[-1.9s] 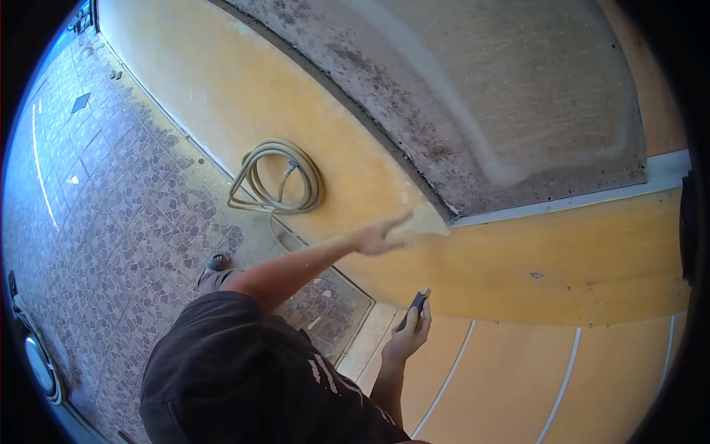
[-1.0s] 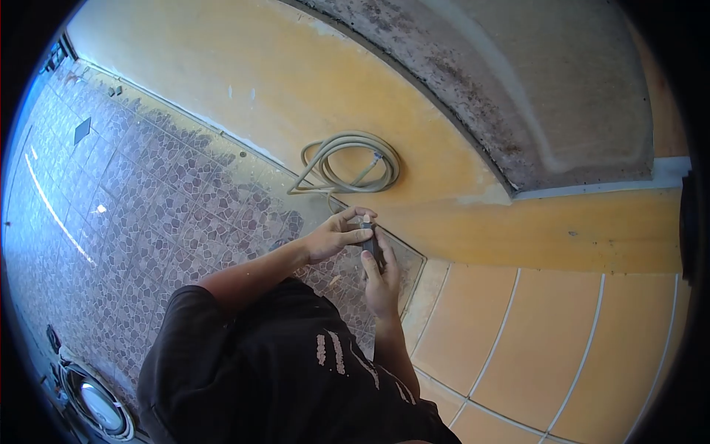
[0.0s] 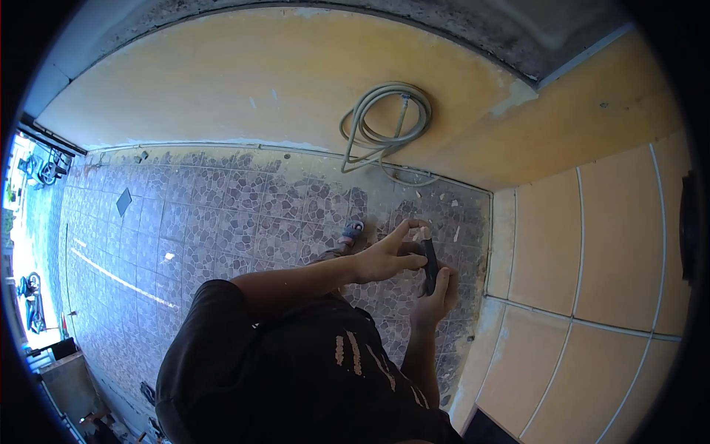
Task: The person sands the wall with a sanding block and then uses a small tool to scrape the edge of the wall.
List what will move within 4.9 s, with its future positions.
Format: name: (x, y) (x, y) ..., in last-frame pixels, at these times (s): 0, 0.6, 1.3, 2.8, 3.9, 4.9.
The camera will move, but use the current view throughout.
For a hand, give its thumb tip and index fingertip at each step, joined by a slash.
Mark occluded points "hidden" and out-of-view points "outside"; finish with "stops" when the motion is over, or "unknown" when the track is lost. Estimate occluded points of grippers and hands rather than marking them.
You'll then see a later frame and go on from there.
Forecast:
wooden sanding block wrapped in dark sandpaper: (429, 261) (470, 157) (465, 118) (492, 143) (477, 80) (502, 89)
left hand: (422, 261)/(428, 228) (462, 155)/(461, 126) (461, 120)/(460, 96) (493, 141)/(491, 133) (482, 76)/(463, 73) (493, 81)/(480, 78)
right hand: (447, 268)/(433, 265) (491, 170)/(476, 169) (471, 119)/(456, 118) (554, 194)/(535, 192) (600, 107)/(596, 100) (546, 77)/(548, 66)

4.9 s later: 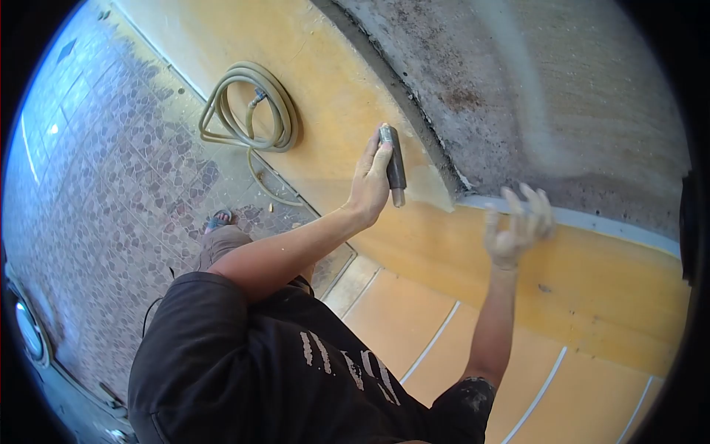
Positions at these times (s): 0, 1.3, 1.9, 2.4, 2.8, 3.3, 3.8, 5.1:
wooden sanding block wrapped in dark sandpaper: (395, 166) (394, 257) (402, 237) (417, 172) (408, 160) (406, 148) (418, 164) (381, 116)
left hand: (386, 145)/(378, 129) (387, 245)/(386, 211) (384, 95)/(395, 55) (389, 93)/(441, 84) (396, 73)/(444, 74) (389, 62)/(435, 67) (391, 63)/(435, 66) (361, 42)/(404, 41)
right hand: (489, 203)/(508, 190) (395, 261)/(410, 253) (400, 236)/(414, 229) (416, 169)/(426, 161) (409, 160)/(416, 153) (408, 149)/(416, 142) (417, 156)/(424, 147) (384, 116)/(389, 107)

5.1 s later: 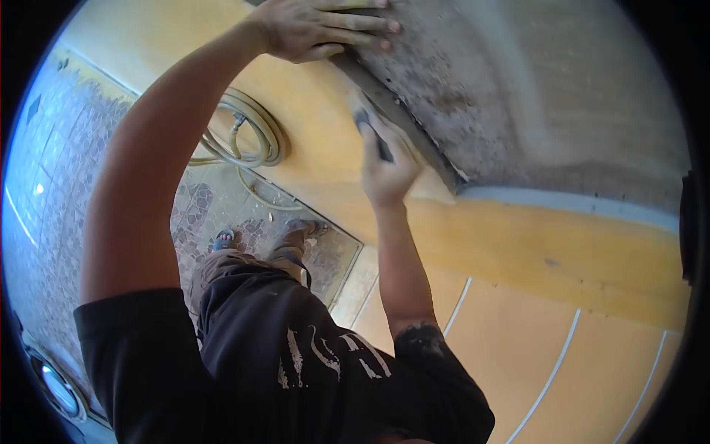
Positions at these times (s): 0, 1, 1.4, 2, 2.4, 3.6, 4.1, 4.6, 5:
wooden sanding block wrapped in dark sandpaper: (371, 130) (446, 215) (442, 204) (420, 185) (424, 184) (426, 197) (426, 190) (404, 176) (419, 193)
left hand: (335, 53)/(382, 45) (323, 55)/(366, 39) (321, 53)/(359, 41) (321, 55)/(364, 44) (322, 54)/(365, 44) (319, 53)/(363, 41) (336, 51)/(379, 45) (338, 54)/(380, 50) (339, 51)/(388, 46)
right hand: (374, 129)/(377, 120) (445, 214)/(453, 209) (442, 204)/(450, 198) (422, 187)/(430, 182) (423, 182)/(429, 177) (427, 197)/(434, 193) (423, 187)/(430, 183) (405, 177)/(410, 171) (418, 190)/(423, 186)

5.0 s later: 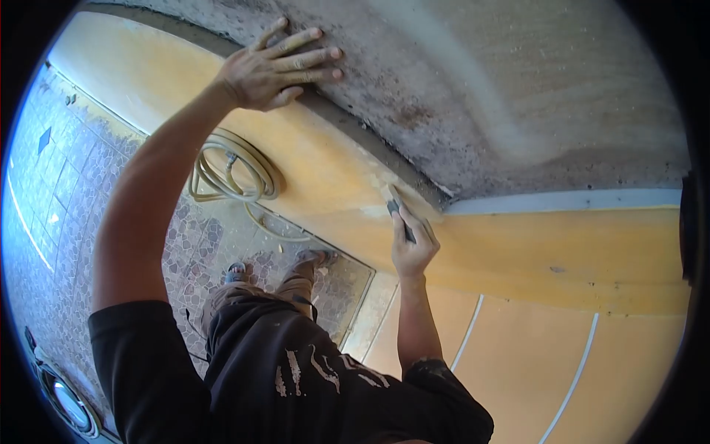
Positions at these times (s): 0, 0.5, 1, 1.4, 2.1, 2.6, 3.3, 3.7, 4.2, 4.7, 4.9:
wooden sanding block wrapped in dark sandpaper: (399, 214) (377, 197) (402, 206) (401, 208) (417, 220) (409, 213) (410, 250) (404, 300) (406, 296) stops
left hand: (301, 87)/(341, 74) (300, 91)/(338, 80) (302, 86)/(341, 74) (301, 86)/(340, 76) (292, 91)/(331, 74) (291, 88)/(331, 71) (301, 83)/(336, 68) (399, 202)/(358, 163) (406, 292)/(401, 290) (408, 286)/(411, 244) (410, 302)/(408, 245)
right hand: (398, 211)/(402, 207) (381, 202)/(385, 195) (403, 203)/(408, 196) (403, 208)/(407, 201) (418, 221)/(423, 216) (412, 218)/(416, 213) (411, 252)/(416, 246) (409, 302)/(411, 297) (413, 302)/(417, 292) (406, 308)/(422, 293) (406, 311)/(422, 306)

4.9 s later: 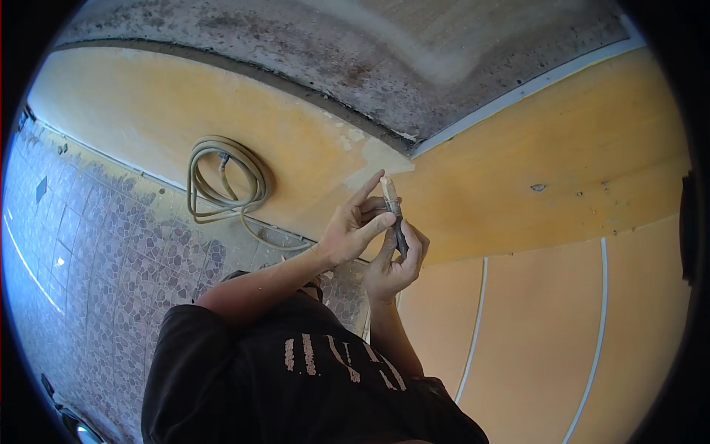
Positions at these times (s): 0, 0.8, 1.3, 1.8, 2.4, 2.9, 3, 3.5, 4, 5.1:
wooden sanding block wrapped in dark sandpaper: (394, 215) (339, 173) (310, 119) (308, 132) (293, 110) (285, 115) (280, 114) (334, 136) (352, 143) (342, 135)
left hand: (392, 215)/(379, 173) (337, 165)/(313, 148) (317, 114)/(284, 113) (314, 128)/(287, 124) (303, 104)/(272, 101) (289, 111)/(273, 101) (285, 112)/(270, 104) (339, 137)/(323, 123) (356, 140)/(339, 131) (352, 131)/(329, 124)
right hand: (393, 231)/(405, 221) (439, 182)/(449, 167) (484, 50)/(477, 31) (372, 18)/(355, 3) (354, 162)/(344, 151) (345, 158)/(342, 135) (345, 157)/(343, 132) (361, 149)/(360, 115) (424, 167)/(436, 127) (434, 156)/(437, 146)

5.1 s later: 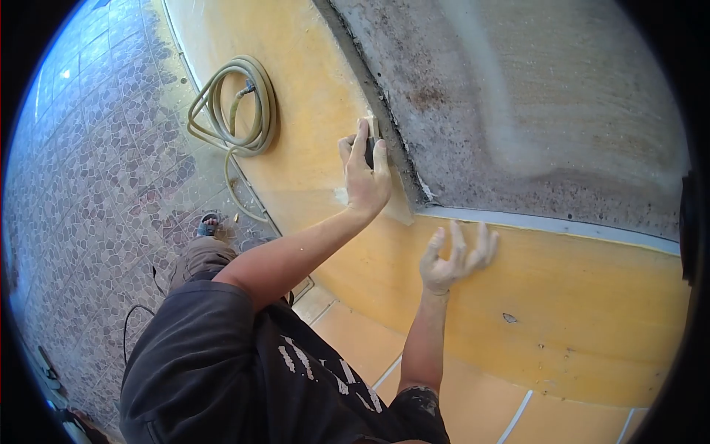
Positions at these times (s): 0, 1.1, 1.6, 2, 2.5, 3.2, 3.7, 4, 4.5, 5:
wooden sanding block wrapped in dark sandpaper: (371, 144) (368, 151) (346, 110) (335, 70) (348, 100) (330, 59) (305, 18) (308, 32) (305, 36) (312, 59)
left hand: (382, 147)/(366, 125) (375, 149)/(366, 125) (362, 114)/(352, 94) (353, 79)/(339, 60) (360, 98)/(346, 82) (340, 52)/(332, 40) (314, 12)/(304, 3) (322, 31)/(316, 20) (316, 32)/(311, 23) (321, 53)/(314, 44)
right hand: (442, 227)/(452, 220) (369, 196)/(377, 187) (371, 193)/(373, 185) (372, 195)/(373, 189) (372, 196)/(376, 192) (358, 139)/(368, 130) (356, 112)/(369, 107) (351, 114)/(367, 107) stops

